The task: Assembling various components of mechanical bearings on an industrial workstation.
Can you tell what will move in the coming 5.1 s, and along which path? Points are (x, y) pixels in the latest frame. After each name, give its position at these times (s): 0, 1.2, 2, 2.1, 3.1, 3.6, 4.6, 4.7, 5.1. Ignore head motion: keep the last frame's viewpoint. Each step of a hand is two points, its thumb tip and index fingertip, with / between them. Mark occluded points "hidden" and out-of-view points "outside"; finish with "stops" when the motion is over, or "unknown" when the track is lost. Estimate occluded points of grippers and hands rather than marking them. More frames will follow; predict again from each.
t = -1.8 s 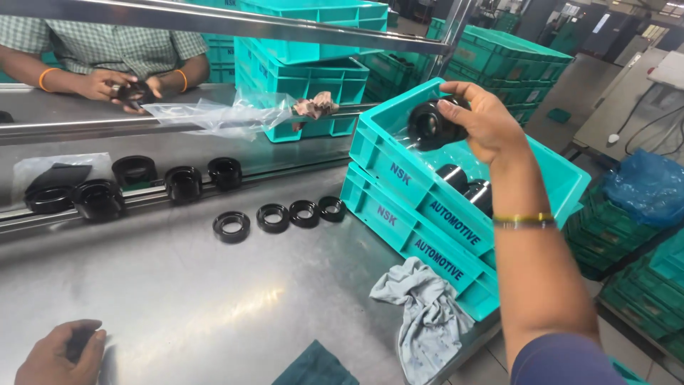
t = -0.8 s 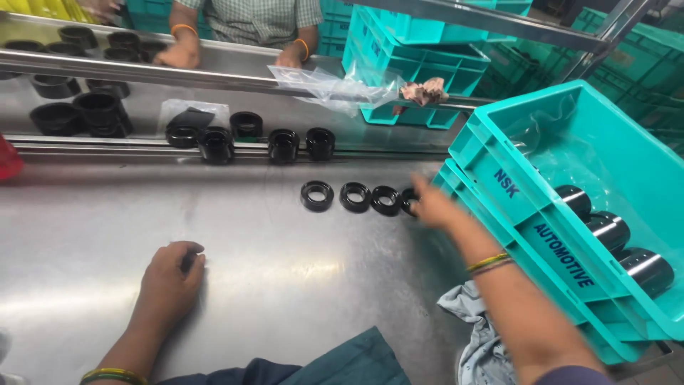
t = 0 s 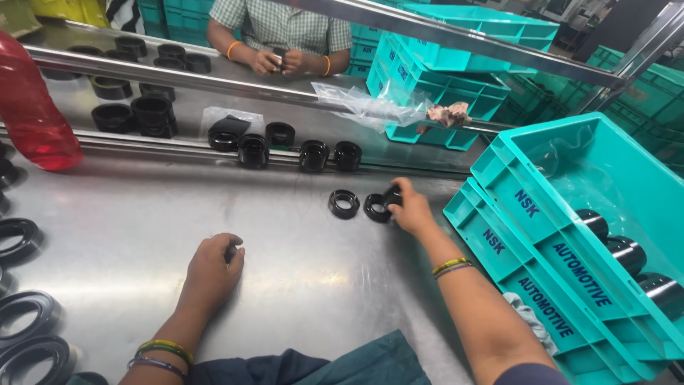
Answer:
set of four black bearing rings: (385, 203) (347, 204) (586, 179) (577, 184) hidden hidden hidden hidden hidden
black bearing ring: hidden hidden hidden hidden hidden hidden (166, 216) (203, 210) (226, 210)
black bearing ring: hidden hidden hidden hidden hidden hidden (201, 239) (221, 238) (236, 242)
black bearing ring: hidden hidden hidden hidden hidden hidden (113, 218) (156, 204) (180, 203)
black bearing ring: hidden hidden hidden hidden hidden hidden (93, 251) (129, 229) (143, 226)
black bearing ring: hidden hidden hidden hidden outside outside outside outside (27, 382)
left hand: (241, 253)/(239, 247) (241, 247)/(239, 243) (232, 255)/(227, 251) (230, 258)/(224, 252) (226, 224)/(219, 211) outside (207, 227)/(162, 201) (212, 210)/(177, 182) (133, 330)/(79, 279)
right hand: (392, 206)/(400, 182) (340, 218)/(338, 185) (577, 178)/(584, 156) (569, 183)/(568, 165) (433, 179)/(425, 162) (305, 283)/(296, 261) (282, 279)/(283, 263) (283, 275)/(285, 262) (283, 282)/(284, 266)

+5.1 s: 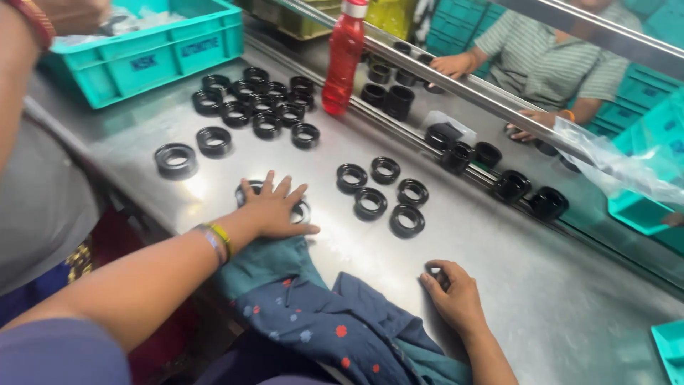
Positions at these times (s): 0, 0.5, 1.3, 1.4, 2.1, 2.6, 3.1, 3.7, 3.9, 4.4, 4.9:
black bearing ring: (413, 192) (413, 192) (413, 192) (413, 192) (416, 195) (409, 201) (441, 232) (450, 232) (458, 242) (476, 264) (472, 257)
black bearing ring: (406, 220) (406, 220) (406, 220) (406, 220) (406, 227) (399, 226) (391, 225) stops
black bearing ring: (251, 194) (275, 181) (284, 179) stops
black bearing ring: (294, 213) (316, 188) (320, 184) stops
black bearing ring: hidden (322, 225) (337, 209) stops
teal and navy floral cloth: (326, 321) (326, 321) (352, 338) (352, 335) (381, 316) stops
left hand: (315, 238)/(304, 188) (342, 202)/(325, 165) (331, 302)/(315, 297) (324, 296)/(302, 283) (425, 207)/(408, 176) (417, 228)/(407, 201) (446, 251)/(443, 242) (443, 255)/(452, 245) (438, 263)/(457, 253) (455, 281)/(479, 269) (454, 281)/(476, 266)
right hand: (423, 277)/(430, 266) (420, 279)/(426, 267) (425, 279)/(428, 271) (424, 278)/(427, 271) (428, 280)/(429, 274) (430, 277)/(429, 272) (450, 266)/(450, 262) (484, 273)/(471, 269) (482, 263)/(491, 254) (498, 261)/(462, 253) (497, 256)/(479, 245)

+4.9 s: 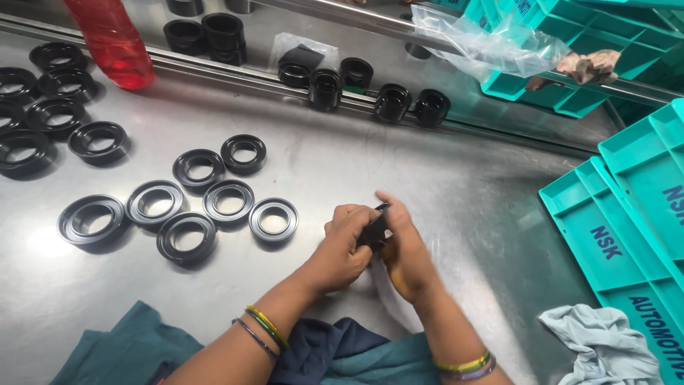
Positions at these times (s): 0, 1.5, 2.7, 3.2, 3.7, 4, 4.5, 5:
black bearing ring: (374, 226) (352, 210) (419, 211) (471, 212) stops
black bearing ring: (274, 221) (274, 221) (273, 208) (353, 209) (367, 225) (368, 225) (376, 219) (369, 221)
left hand: (366, 249)/(382, 223) (323, 191)/(345, 208) (324, 207)/(301, 190) (371, 219)/(364, 210) (356, 247)/(370, 222) (358, 245)/(374, 220) stops
right hand: (399, 207)/(378, 196) (384, 211)/(371, 214) (413, 228)/(418, 213) (391, 208)/(359, 221) (388, 207)/(362, 215) (392, 207)/(363, 214) (368, 226)/(372, 192) (393, 207)/(361, 214)

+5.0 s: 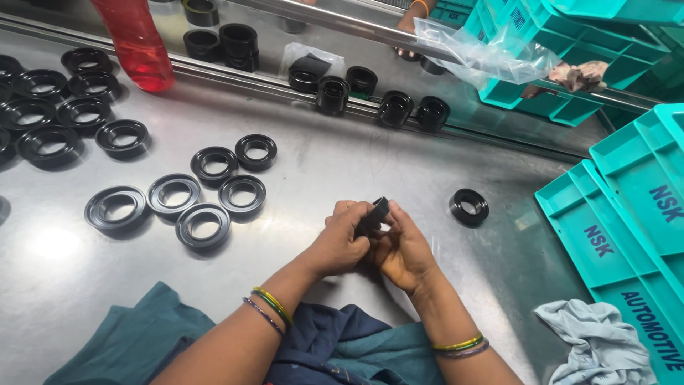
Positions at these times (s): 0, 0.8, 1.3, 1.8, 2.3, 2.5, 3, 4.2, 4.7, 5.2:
black bearing ring: (372, 216) (364, 222) (353, 218) (422, 198) (432, 191) stops
black bearing ring: (243, 197) (243, 197) (243, 197) (248, 189) (345, 193) (368, 211) (365, 215) (361, 214) (356, 210) (346, 206)
left hand: (365, 240)/(380, 215) (345, 196)/(359, 219) (322, 183)/(363, 199) (279, 208)/(248, 193) (344, 215)/(356, 198) (361, 231)/(368, 215) (355, 236)/(367, 215) (357, 232)/(369, 216) (337, 187)/(349, 208) (329, 188)/(335, 200)
right hand: (395, 204)/(364, 211) (383, 203)/(364, 218) (350, 230)/(352, 205) (417, 214)/(413, 201) (396, 201)/(385, 196) (362, 211)/(375, 190) (389, 200)/(360, 203) (385, 203)/(367, 204) (355, 212)/(357, 209) (354, 227)/(354, 200)

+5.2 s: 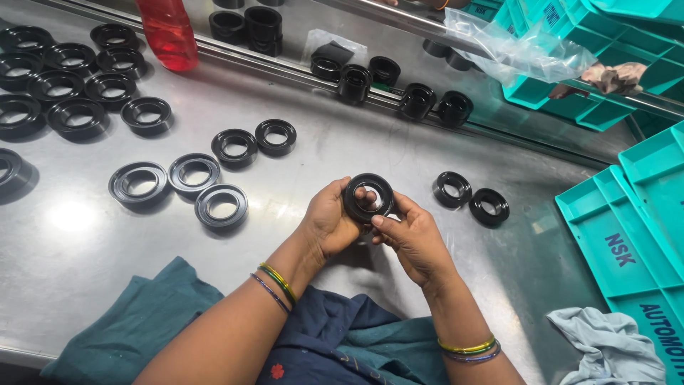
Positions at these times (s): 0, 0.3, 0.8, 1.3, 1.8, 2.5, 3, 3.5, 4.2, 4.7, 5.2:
black bearing ring: (369, 198) (368, 197) (374, 204) (367, 204) (365, 198) (367, 200) (357, 199) (363, 198) (450, 206) (467, 209) (485, 212)
black bearing ring: (276, 136) (276, 136) (276, 136) (276, 136) (276, 136) (276, 136) (276, 136) (276, 136) (276, 135) (302, 167) (333, 156)
left hand: (350, 179)/(357, 192) (350, 180)/(358, 190) (356, 183)/(366, 199) (351, 184)/(359, 194) (346, 181)/(361, 186) (349, 180)/(359, 183) (333, 171)/(371, 181) (329, 160)/(373, 180) (305, 176)/(289, 145) (323, 186)/(307, 174) (350, 167)/(344, 164)
right hand: (375, 220)/(375, 193) (380, 220)/(377, 193) (387, 220)/(383, 200) (426, 197)/(420, 190) (404, 219)/(384, 203) (419, 205)/(415, 197) (369, 231)/(372, 213) (366, 230)/(364, 202) (429, 209)/(441, 190) (448, 177)/(470, 158) (382, 162)/(360, 167)

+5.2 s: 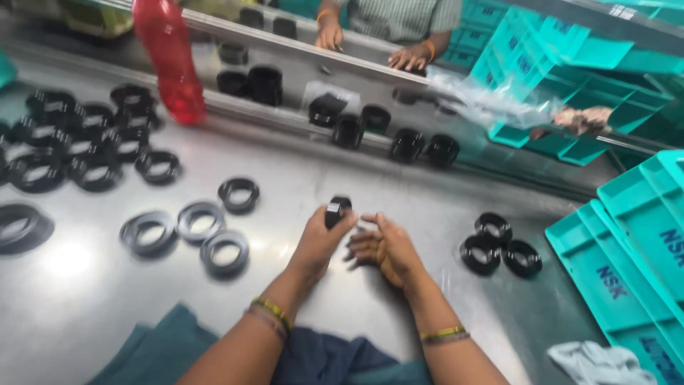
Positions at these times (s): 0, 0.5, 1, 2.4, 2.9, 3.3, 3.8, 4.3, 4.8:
black bearing ring: (338, 212) (372, 218) (345, 235) (353, 228) (348, 232) (338, 223) (341, 233) (342, 228) (350, 225)
clear plastic bag: (492, 102) (492, 102) (492, 102) outside hidden hidden hidden hidden hidden
left hand: (353, 219)/(347, 215) (363, 239)/(372, 221) (349, 260)/(354, 239) (347, 255)/(361, 235) (341, 251)/(350, 233) (328, 244)/(333, 231) (330, 250)/(333, 231) (342, 248)/(348, 230) (344, 256)/(352, 224)
right hand: (384, 213)/(363, 218) (388, 205)/(362, 221) (344, 251)/(344, 218) outside unknown

